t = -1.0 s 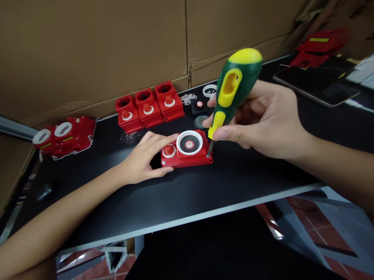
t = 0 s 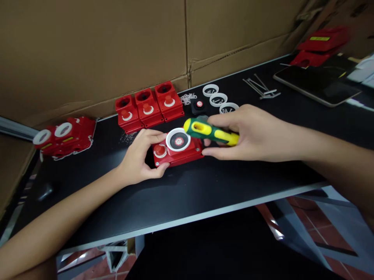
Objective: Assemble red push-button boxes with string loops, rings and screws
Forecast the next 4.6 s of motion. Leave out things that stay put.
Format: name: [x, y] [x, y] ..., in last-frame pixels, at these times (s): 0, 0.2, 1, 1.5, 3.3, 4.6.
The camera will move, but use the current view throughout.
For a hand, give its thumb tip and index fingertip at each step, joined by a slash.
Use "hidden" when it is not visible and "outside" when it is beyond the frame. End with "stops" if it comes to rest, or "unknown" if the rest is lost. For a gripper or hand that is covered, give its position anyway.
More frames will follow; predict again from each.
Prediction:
red push-button box with white ring: [178, 149] [175, 148] [177, 150] [179, 152] [176, 158] [202, 156]
green and yellow screwdriver: [215, 134] [208, 142] [207, 140] [205, 141] hidden [250, 82]
left hand: [168, 162]/[168, 139] [166, 162]/[165, 141] [168, 162]/[165, 146] [171, 165]/[168, 148] [166, 183]/[154, 169] [167, 179]/[188, 178]
right hand: [201, 153]/[217, 145] [202, 155]/[207, 149] [198, 151]/[215, 152] [204, 153]/[212, 151] unknown

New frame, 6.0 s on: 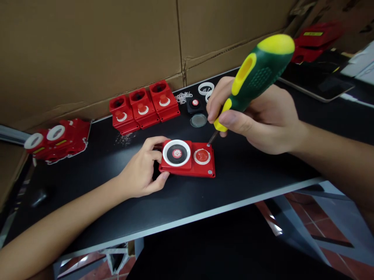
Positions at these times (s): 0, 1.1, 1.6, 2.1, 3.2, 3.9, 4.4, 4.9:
green and yellow screwdriver: [247, 87] [248, 87] [242, 88] [234, 89] [238, 86] [225, 84] [243, 84] [227, 86]
right hand: [214, 121]/[214, 125] [206, 132]/[209, 114] [208, 138]/[211, 106] [209, 144]/[220, 112] [200, 137]/[218, 112] [208, 114]/[195, 100] [200, 138]/[221, 110] [204, 130]/[206, 102]

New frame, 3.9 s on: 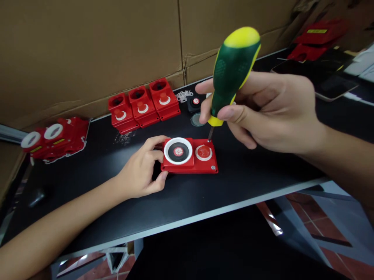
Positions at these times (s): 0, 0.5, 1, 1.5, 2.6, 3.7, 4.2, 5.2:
green and yellow screwdriver: [229, 81] [248, 80] [232, 82] [246, 82] [224, 84] [222, 80] [248, 80] [249, 81]
right hand: [210, 112]/[197, 98] [202, 137]/[224, 108] [206, 129]/[209, 100] [207, 133]/[214, 109] [209, 130]/[203, 97] [209, 119]/[200, 89] [204, 137]/[225, 108] [208, 144]/[221, 113]

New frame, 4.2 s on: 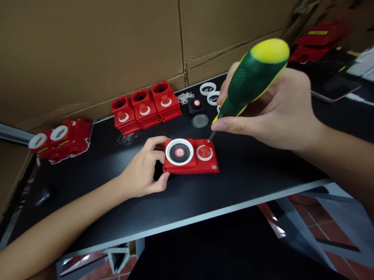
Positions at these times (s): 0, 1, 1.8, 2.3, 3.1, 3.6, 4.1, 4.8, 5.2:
green and yellow screwdriver: [245, 84] [246, 85] [224, 81] [246, 79] [235, 81] [247, 77] [247, 79] [258, 76] [232, 78]
right hand: [204, 139]/[224, 110] [208, 146]/[220, 116] [210, 117]/[198, 93] [206, 137]/[219, 112] [217, 121]/[216, 110] [205, 139]/[218, 114] [205, 137]/[216, 101] [210, 120]/[219, 106] [205, 133]/[221, 97]

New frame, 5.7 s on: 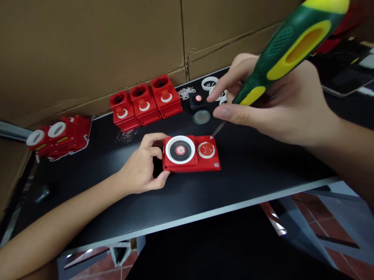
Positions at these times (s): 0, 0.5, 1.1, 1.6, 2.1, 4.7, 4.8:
green and yellow screwdriver: [277, 59] [240, 62] [280, 63] [238, 70] [232, 97] [287, 81] [288, 79]
right hand: [204, 122]/[213, 106] [208, 128]/[220, 92] [209, 123]/[224, 106] [216, 118]/[218, 81] [230, 118]/[236, 110] [253, 105]/[232, 103] [248, 118]/[238, 109]

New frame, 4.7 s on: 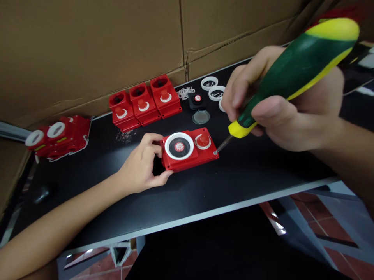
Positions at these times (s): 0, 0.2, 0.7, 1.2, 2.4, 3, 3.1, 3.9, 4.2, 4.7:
green and yellow screwdriver: [285, 81] [286, 79] [287, 90] [270, 92] [252, 102] [274, 91] [272, 93] [260, 87] [267, 91] [250, 108]
right hand: [251, 105]/[231, 103] [246, 118]/[237, 109] [222, 155]/[228, 132] [222, 151]/[234, 119] [224, 147]/[215, 127] [213, 150]/[220, 116] [215, 150]/[217, 118] [212, 151]/[228, 118] [214, 153]/[233, 121] [220, 149]/[229, 126]

